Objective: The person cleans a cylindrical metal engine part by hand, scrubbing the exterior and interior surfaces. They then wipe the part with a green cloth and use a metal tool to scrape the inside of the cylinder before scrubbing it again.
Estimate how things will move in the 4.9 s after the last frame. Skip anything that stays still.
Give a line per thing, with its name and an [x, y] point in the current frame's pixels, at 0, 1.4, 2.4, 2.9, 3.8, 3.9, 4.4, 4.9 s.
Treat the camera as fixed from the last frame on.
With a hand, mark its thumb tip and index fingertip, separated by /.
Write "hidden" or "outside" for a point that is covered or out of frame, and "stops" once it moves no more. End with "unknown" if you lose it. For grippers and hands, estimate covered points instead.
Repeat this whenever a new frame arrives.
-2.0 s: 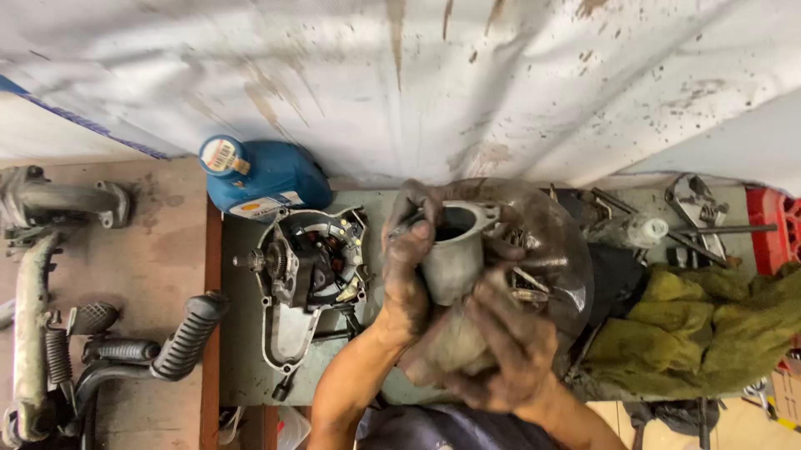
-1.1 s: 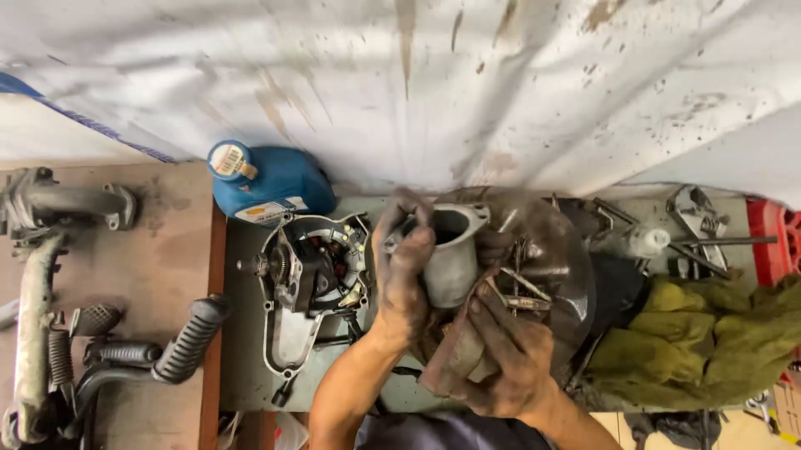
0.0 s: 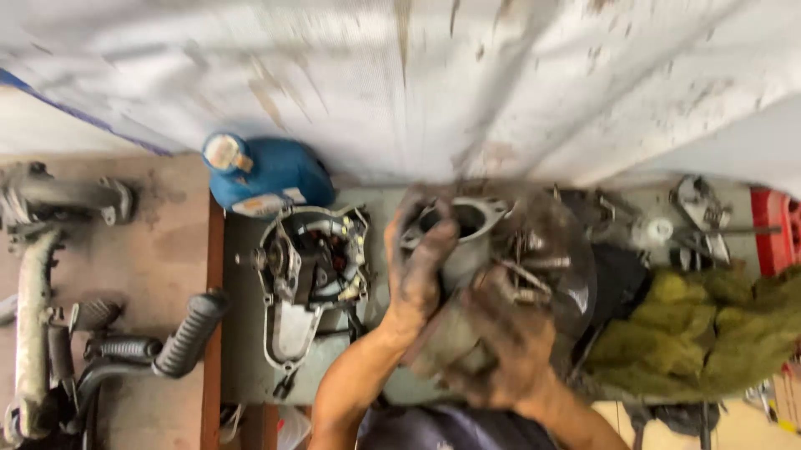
flanged metal cylinder housing: [461, 250] [465, 256] [470, 296] [482, 315] [477, 312] [471, 307] [487, 302] [472, 318]
piece of sandpaper: [448, 341] [455, 340] [510, 289] [525, 276] [508, 311] [501, 314] [476, 356] [550, 265]
left hand: [450, 231]/[448, 217] [453, 231]/[456, 217] [404, 323]/[479, 238] [463, 292]/[489, 249] [376, 350]/[488, 264] [392, 342]/[493, 258] [468, 314]/[516, 267] [414, 280]/[490, 257]
right hand: [442, 366]/[468, 294] [453, 359]/[482, 292] [497, 326]/[502, 252] [513, 303]/[512, 267] [479, 356]/[511, 280] [491, 338]/[509, 282] [481, 403]/[496, 313] [581, 263]/[606, 258]

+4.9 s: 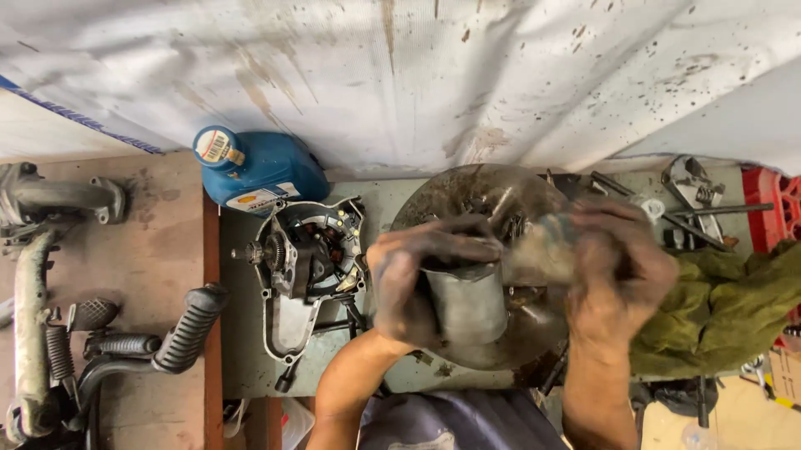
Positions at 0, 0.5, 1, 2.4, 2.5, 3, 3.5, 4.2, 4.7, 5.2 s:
flanged metal cylinder housing: [466, 300] [474, 308] [474, 296] [502, 253] [491, 254] [478, 268] [479, 263] [475, 278] [478, 279] [486, 288]
piece of sandpaper: [543, 254] [521, 311] [485, 352] [618, 275] [648, 265] [485, 309] [494, 304] [476, 321] [470, 327] [477, 333]
left hand: [408, 262]/[483, 243] [452, 278]/[505, 262] [461, 268]/[493, 254] [468, 251]/[451, 230] [468, 244]/[447, 237] [433, 247]/[482, 219] [429, 248]/[482, 215] [426, 260]/[481, 224] [432, 275]/[479, 230] [448, 288]/[484, 238]
right hand: [573, 250]/[597, 244] [494, 303]/[531, 224] [460, 348]/[505, 242] [550, 248]/[586, 222] [597, 257]/[627, 234] [527, 255]/[564, 244] [474, 281]/[522, 275] [492, 263]/[552, 256] [501, 283]/[528, 264] [507, 291]/[525, 262]

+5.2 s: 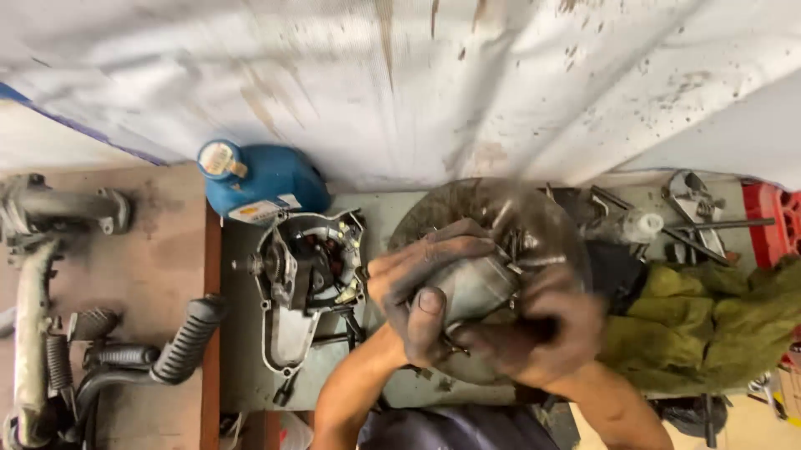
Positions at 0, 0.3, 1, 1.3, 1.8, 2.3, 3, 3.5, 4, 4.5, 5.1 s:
flanged metal cylinder housing: [476, 288] [468, 269] [460, 285] [467, 282] [465, 276] [462, 267] [467, 280] [478, 268] [469, 263] [469, 255] [487, 270]
piece of sandpaper: [473, 331] hidden hidden hidden hidden hidden [470, 323] [495, 287] [494, 304] [512, 277] [512, 306]
left hand: [435, 290]/[474, 236] [436, 286]/[468, 224] [434, 301]/[463, 236] [417, 276]/[469, 228] [400, 251]/[472, 230] [387, 230]/[475, 219] [417, 261]/[472, 233] [421, 239]/[488, 226] [394, 226]/[477, 215] [411, 223]/[478, 207] [424, 218]/[502, 227]
right hand: [502, 288]/[520, 258] [478, 337]/[507, 317] [473, 328]/[527, 305] [478, 325]/[521, 298] [462, 331]/[515, 311] [473, 317]/[512, 302] [473, 285]/[550, 223] [463, 301]/[548, 236] [469, 312]/[542, 208] [464, 308]/[544, 217] [465, 310]/[556, 229]

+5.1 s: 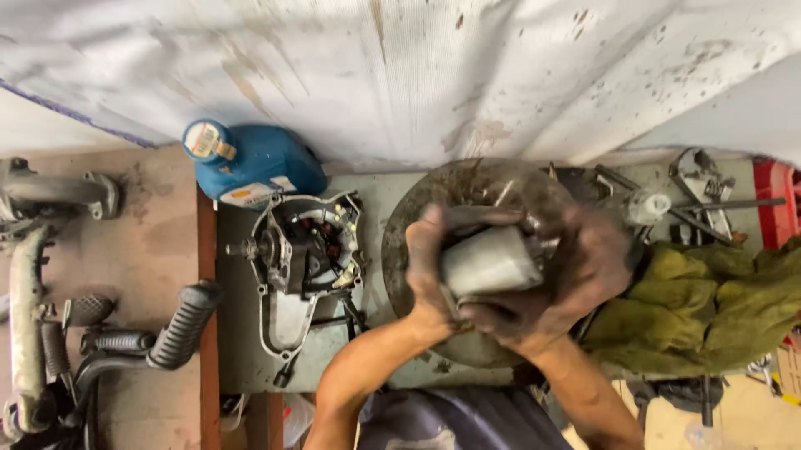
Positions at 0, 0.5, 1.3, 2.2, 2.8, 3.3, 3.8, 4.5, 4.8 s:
flanged metal cylinder housing: [488, 262] [488, 260] [473, 256] [477, 239] [491, 249] [503, 235] [489, 234] [496, 244] [504, 235]
piece of sandpaper: [513, 300] [520, 291] [500, 295] [551, 219] [531, 267] [534, 266] [575, 208] [570, 234] [537, 266]
left hand: [425, 209]/[504, 219] [421, 218]/[498, 210] [411, 203]/[483, 209] [419, 198]/[491, 196] [422, 207]/[496, 202] [435, 206]/[504, 188] [455, 229]/[435, 199] [427, 190]/[487, 181] [501, 258]/[444, 188]
right hand: [465, 303]/[560, 221] [510, 278]/[635, 208] [458, 294]/[545, 241] [468, 263]/[503, 226] [476, 241]/[530, 192] [471, 246]/[529, 205] [478, 251]/[539, 210] [481, 274]/[538, 230] [498, 259]/[549, 211]

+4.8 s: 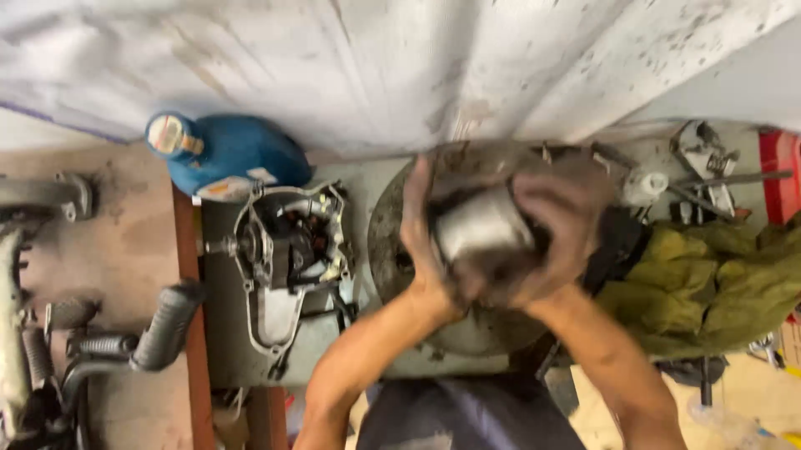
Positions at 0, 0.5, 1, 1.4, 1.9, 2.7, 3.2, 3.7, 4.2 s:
flanged metal cylinder housing: [482, 230] [472, 174] [475, 191] [474, 189] [467, 193] [448, 215] [453, 230] [446, 222] [452, 228]
piece of sandpaper: [513, 265] [607, 202] [590, 174] [559, 183] [534, 199] [566, 194] [520, 230] [494, 247] [503, 254]
left hand: [477, 257]/[419, 181] [474, 183]/[468, 91] [447, 214]/[455, 96] [447, 208]/[455, 96] [416, 209]/[470, 104] [395, 192]/[481, 144] [424, 216]/[479, 171] [419, 196]/[474, 168] [426, 206]/[487, 169]
right hand: [473, 258]/[525, 205] [654, 165]/[653, 159] [597, 175]/[606, 152] [574, 183]/[578, 163] [536, 200]/[543, 178] [560, 192]/[569, 171] [498, 232]/[518, 212] [469, 257]/[502, 241] [468, 256]/[509, 242]

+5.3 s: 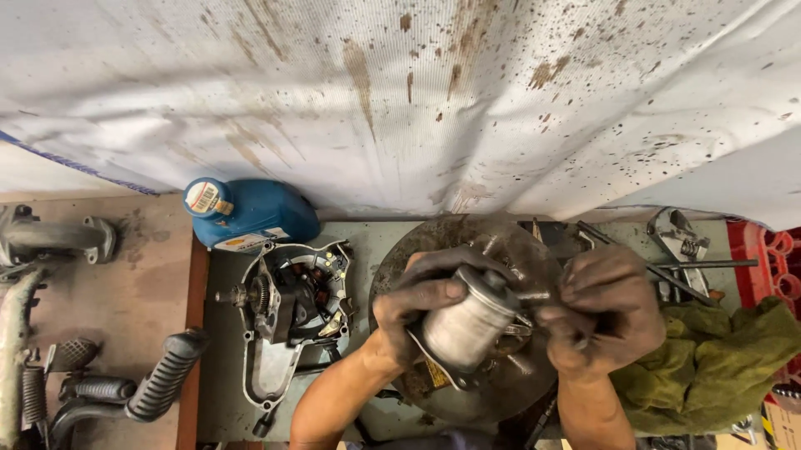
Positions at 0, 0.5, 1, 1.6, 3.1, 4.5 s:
flanged metal cylinder housing: [467, 323] [459, 302] [464, 300] [461, 291] [501, 256] [486, 284]
piece of sandpaper: [559, 312] [487, 336] [500, 328] [485, 331] [525, 301] [529, 287]
left hand: [441, 297]/[509, 281] [444, 283]/[492, 253] [461, 295]/[485, 276] [460, 282]/[483, 246] [517, 294]/[474, 201] [505, 342]/[479, 216]
right hand: [543, 319]/[565, 291] [475, 321]/[512, 321] [481, 331]/[515, 316] [472, 308]/[511, 312] [528, 292]/[540, 266] [526, 281]/[526, 256]

